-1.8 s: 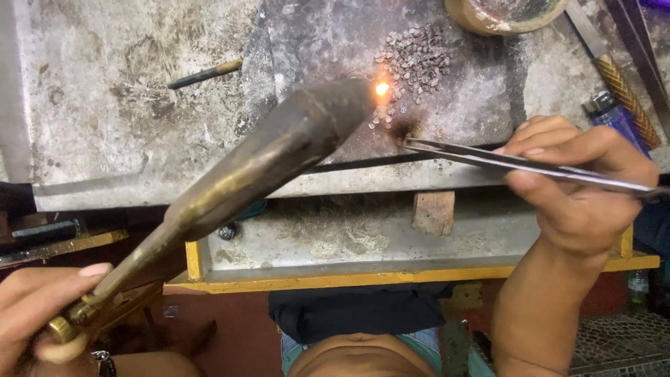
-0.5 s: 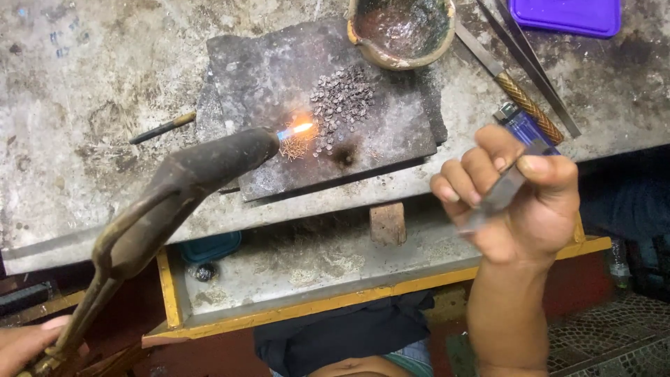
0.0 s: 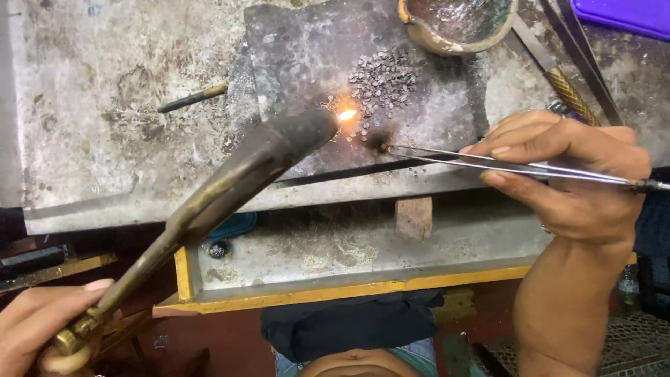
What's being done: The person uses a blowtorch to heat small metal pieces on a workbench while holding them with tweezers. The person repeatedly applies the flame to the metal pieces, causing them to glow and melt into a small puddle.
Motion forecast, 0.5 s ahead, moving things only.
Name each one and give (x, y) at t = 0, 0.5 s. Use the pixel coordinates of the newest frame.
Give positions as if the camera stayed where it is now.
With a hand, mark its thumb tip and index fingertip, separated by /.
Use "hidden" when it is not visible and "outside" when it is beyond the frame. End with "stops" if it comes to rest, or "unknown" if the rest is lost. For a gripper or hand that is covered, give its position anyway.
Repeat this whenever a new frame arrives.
left hand: (82, 337)/(105, 287) (86, 327)/(115, 277)

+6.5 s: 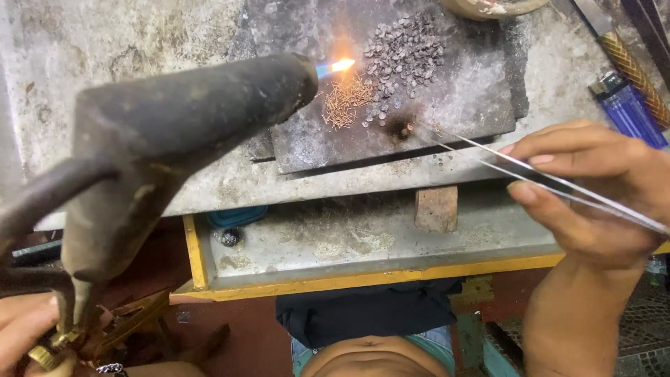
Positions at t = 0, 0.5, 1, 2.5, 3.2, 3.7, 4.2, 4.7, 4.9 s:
brass blowtorch: hidden hidden (168, 180) hidden hidden (342, 223) (310, 206) (227, 160) (212, 159)
long steel tweezers: (555, 184) (533, 164) (540, 158) (540, 144) (548, 130) (551, 129) (555, 127) (559, 133) (561, 146)
right hand: (512, 182)/(550, 164) (503, 171)/(531, 155) (520, 166)/(548, 148) (545, 157)/(570, 140) (572, 143)/(588, 127) (581, 148)/(580, 134) (571, 119)/(600, 119) (578, 129)/(600, 127) (584, 141)/(602, 134)

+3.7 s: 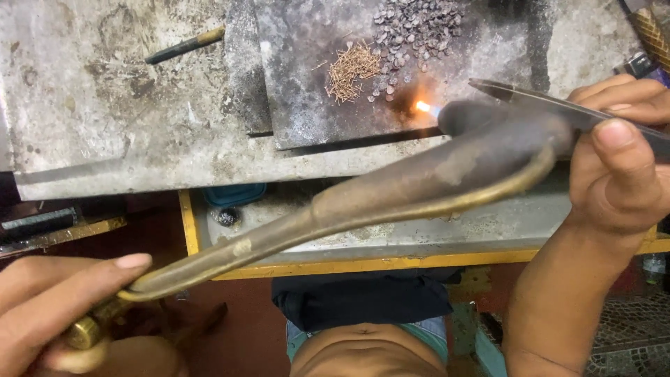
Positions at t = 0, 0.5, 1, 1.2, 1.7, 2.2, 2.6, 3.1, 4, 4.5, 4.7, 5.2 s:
brass blowtorch: (345, 204) (312, 185) (227, 135) (211, 134) (220, 133) (234, 136) (231, 133) (229, 153) (297, 189) (303, 201) (307, 200) (310, 200)
long steel tweezers: (576, 113) (581, 110) (585, 117) (587, 131) (581, 134) (583, 114) (584, 72) (518, 41) (589, 135) (591, 141) (586, 139) (578, 133)
left hand: (128, 320)/(137, 258) (97, 301)/(142, 242) (77, 313)/(95, 246) (79, 316)/(112, 273) (78, 315)/(96, 247) (79, 312)/(93, 248) (70, 321)/(90, 257) (52, 332)/(85, 260) (100, 303)/(150, 249) (90, 306)/(150, 264) stops
right hand: (608, 134)/(607, 120) (600, 101)/(632, 103) (608, 113)/(632, 110) (613, 126)/(634, 119) (588, 127)/(615, 124) (596, 96)/(624, 110) (574, 49)/(597, 61) (523, 2)/(525, 22) (566, 137)/(604, 129) (557, 142)/(585, 137) (555, 142)/(583, 138) (550, 140)/(588, 128)

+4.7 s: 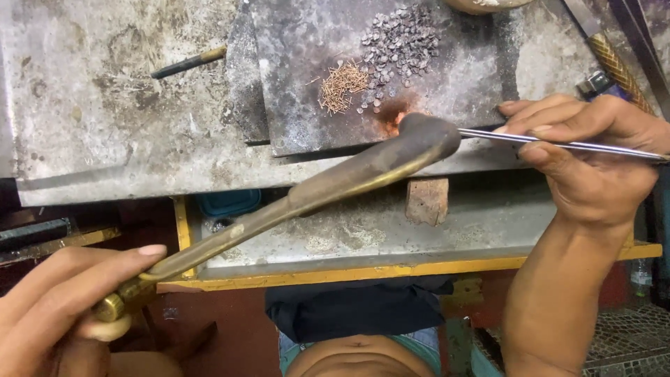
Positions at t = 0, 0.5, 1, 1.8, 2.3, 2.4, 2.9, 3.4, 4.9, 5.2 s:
brass blowtorch: (301, 199) (304, 199) (306, 199) (303, 206) (303, 199) (303, 197) (304, 194) (305, 195) (276, 195) (250, 189)
long steel tweezers: (550, 142) (543, 139) (541, 139) (535, 140) (539, 139) (538, 139) (535, 139) stops
left hand: (99, 294)/(154, 252) (97, 292)/(153, 253) (109, 287)/(160, 247) (121, 292)/(163, 249) (115, 281)/(168, 242) (113, 277)/(168, 243) (125, 273)/(170, 239) (124, 272)/(174, 238) (108, 291)/(149, 245) (95, 302)/(128, 247)

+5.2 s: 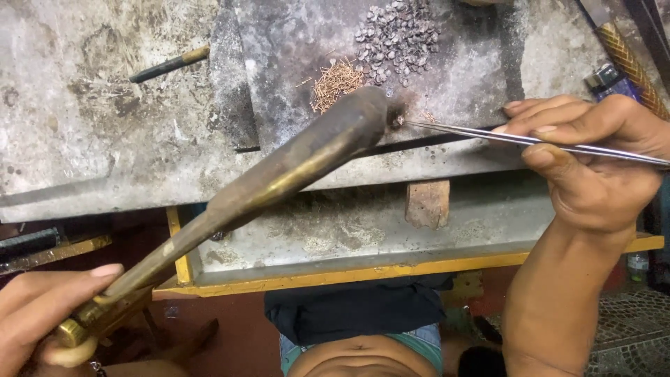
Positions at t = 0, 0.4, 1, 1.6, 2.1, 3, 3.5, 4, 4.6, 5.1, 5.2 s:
brass blowtorch: (241, 199) (202, 169) (177, 150) (194, 164) (254, 204) (251, 208) (267, 211) (274, 210) (243, 181) (216, 168) (210, 168)
long steel tweezers: (539, 142) (613, 102) (586, 135) (514, 157) (539, 163) (534, 164) (541, 162) (543, 160) (562, 136) stops
tiny metal disc: hidden hidden (371, 112) (371, 112) (396, 125) (390, 127) hidden hidden (387, 121) stops
left hand: (79, 331)/(113, 269) (63, 352)/(78, 274) (58, 341)/(69, 268) (42, 331)/(80, 269) (85, 344)/(128, 278) (74, 325)/(127, 282) (96, 319)/(140, 278) (79, 323)/(144, 279) (83, 324)/(111, 269) (73, 338)/(83, 279) (67, 345)/(80, 282)
right hand: (523, 147)/(549, 140) (610, 104)/(627, 109) (549, 122)/(585, 111) (470, 153)/(496, 147) (500, 158)/(526, 148) (497, 160)/(525, 152) (502, 158)/(532, 149) (504, 155)/(537, 148) (570, 121)/(595, 135) (578, 131)/(605, 143) (579, 131)/(606, 142)

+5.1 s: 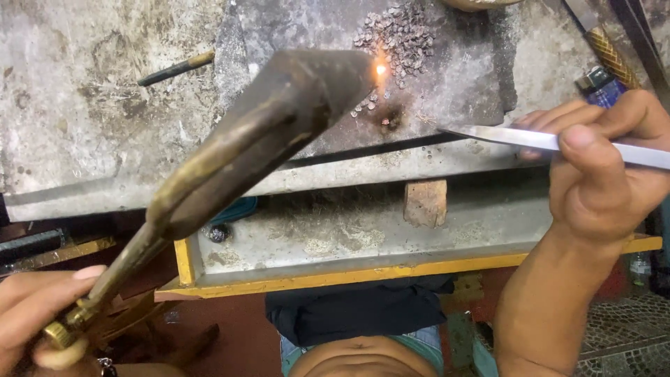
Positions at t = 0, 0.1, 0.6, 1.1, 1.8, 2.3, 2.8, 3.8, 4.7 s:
brass blowtorch: (220, 168) (214, 167) (213, 170) (223, 165) (222, 173) (245, 207) (264, 217) (282, 215) (280, 217)
long steel tweezers: (555, 142) (554, 138) (552, 134) (547, 112) (556, 93) (524, 165) (531, 164) (527, 165) (524, 165)
left hand: (81, 329)/(91, 273) (75, 336)/(89, 275) (79, 338)/(91, 275) (82, 348)/(88, 281) (47, 342)/(92, 279) (70, 345)/(111, 282) (76, 332)/(135, 284) (96, 306)/(150, 273) (86, 320)/(144, 277)
right hand: (568, 130)/(594, 141) (569, 129)/(596, 140) (571, 124)/(596, 132) (554, 98)/(563, 106) (531, 86)/(541, 93) (492, 154)/(523, 161) (503, 156)/(534, 165) (490, 159)/(521, 164) (488, 158)/(514, 159)

